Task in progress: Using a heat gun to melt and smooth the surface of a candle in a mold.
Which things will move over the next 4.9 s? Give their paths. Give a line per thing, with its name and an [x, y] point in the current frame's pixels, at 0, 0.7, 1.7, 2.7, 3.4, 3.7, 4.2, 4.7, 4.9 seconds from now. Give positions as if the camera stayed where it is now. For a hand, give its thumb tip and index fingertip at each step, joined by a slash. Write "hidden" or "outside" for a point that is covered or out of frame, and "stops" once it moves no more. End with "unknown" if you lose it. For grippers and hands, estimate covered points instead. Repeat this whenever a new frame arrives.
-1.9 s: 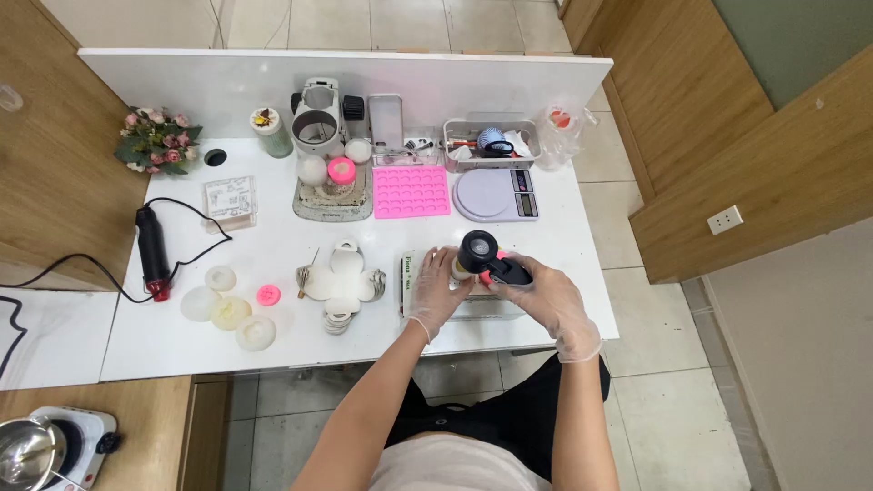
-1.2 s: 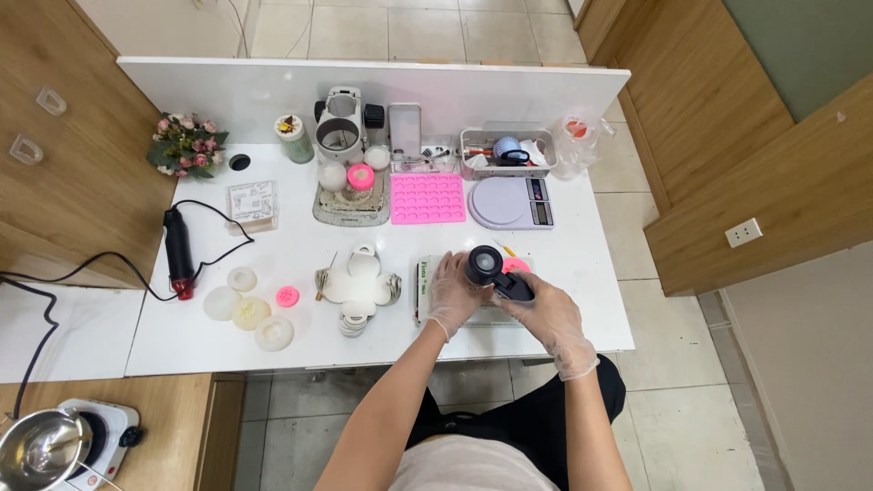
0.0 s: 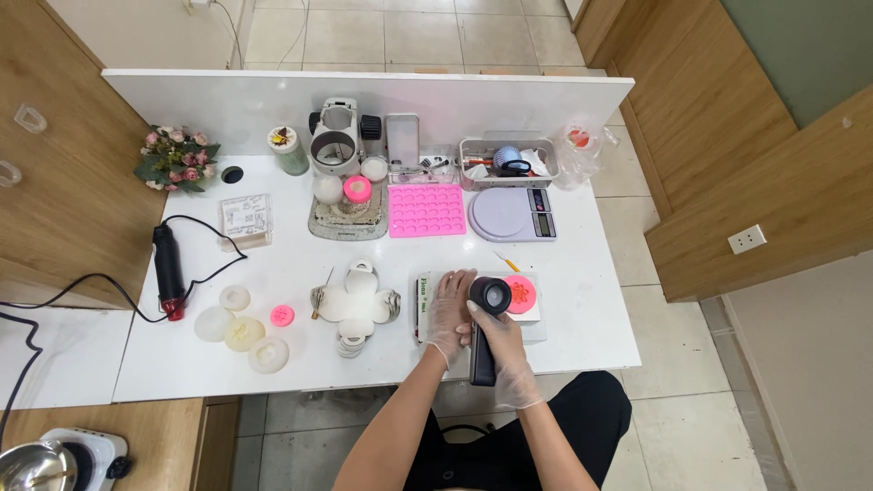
left hand: [470, 304]/[472, 271] [465, 278]/[477, 271] [469, 281]/[481, 272] [469, 296]/[476, 265] stops

